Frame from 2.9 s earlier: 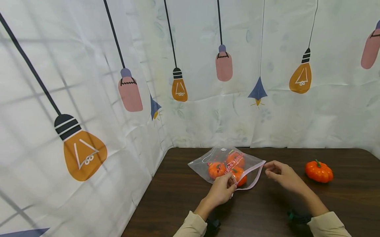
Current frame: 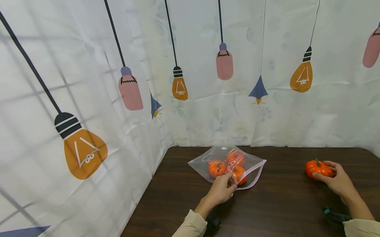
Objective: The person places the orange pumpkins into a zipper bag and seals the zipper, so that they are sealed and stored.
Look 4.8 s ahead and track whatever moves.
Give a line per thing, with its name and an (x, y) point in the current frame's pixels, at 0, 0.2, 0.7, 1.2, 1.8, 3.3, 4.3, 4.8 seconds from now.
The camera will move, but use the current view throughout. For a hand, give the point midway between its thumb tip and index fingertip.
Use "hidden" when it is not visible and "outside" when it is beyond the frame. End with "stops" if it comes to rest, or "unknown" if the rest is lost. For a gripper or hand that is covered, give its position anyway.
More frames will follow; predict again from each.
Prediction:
small orange pumpkin: (319, 170) (319, 170) (318, 171) (317, 171) (315, 168) (290, 165) (268, 177) (262, 180)
right hand: (319, 168) (319, 168) (318, 169) (317, 169) (314, 166) (288, 164) (263, 176) (258, 178)

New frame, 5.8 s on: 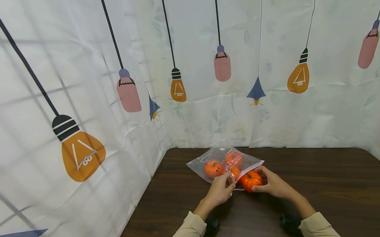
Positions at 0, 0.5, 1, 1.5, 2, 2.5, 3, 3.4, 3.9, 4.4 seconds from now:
small orange pumpkin: (252, 181) (249, 180) (250, 177) (247, 175) (246, 172) (243, 168) (238, 166) stops
right hand: (249, 181) (247, 180) (249, 179) (247, 178) (248, 176) (246, 176) (243, 175) (241, 177) (242, 176) (246, 170)

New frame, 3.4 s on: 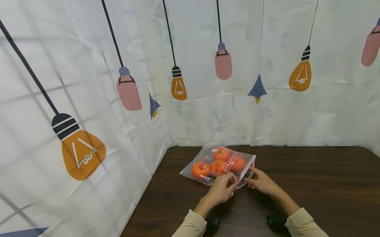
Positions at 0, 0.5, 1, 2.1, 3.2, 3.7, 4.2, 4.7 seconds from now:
left hand: (233, 187) (234, 188) (237, 189) (245, 194) (243, 197) (244, 196) (245, 194) (246, 191)
right hand: (242, 176) (243, 174) (247, 169) (250, 172) (253, 179) (251, 189) stops

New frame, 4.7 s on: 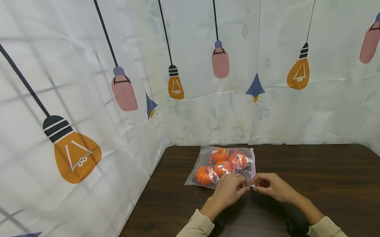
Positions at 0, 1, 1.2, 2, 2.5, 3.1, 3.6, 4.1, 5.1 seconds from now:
small orange pumpkin: (237, 161) (238, 162) (238, 162) (240, 164) (241, 164) (241, 164) (241, 164) (241, 164) (245, 164)
right hand: (248, 190) (247, 186) (248, 186) (250, 186) (252, 185) (251, 185) (252, 184) (253, 183) (256, 181)

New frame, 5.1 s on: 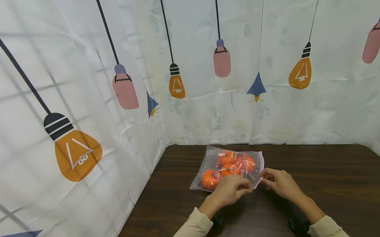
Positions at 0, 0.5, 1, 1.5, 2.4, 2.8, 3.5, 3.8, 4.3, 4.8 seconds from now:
clear plastic zipper bag: (229, 168) (232, 167) (238, 166) (240, 165) (244, 164) (245, 164) (247, 163) stops
small orange pumpkin: (246, 164) (249, 164) (254, 164) (257, 164) (262, 166) (264, 166) (266, 167) stops
left hand: (247, 194) (247, 194) (247, 193) (247, 192) (245, 191) (243, 190) (242, 189) (241, 189) (239, 187) (238, 186)
right hand: (257, 181) (260, 179) (264, 176) (268, 175) (274, 174) (276, 173) (281, 172) (283, 171) (285, 171) (288, 171)

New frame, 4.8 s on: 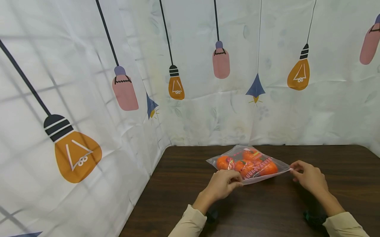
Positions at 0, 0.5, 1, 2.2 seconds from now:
clear plastic zipper bag: (248, 164) (248, 164) (249, 165) (249, 173)

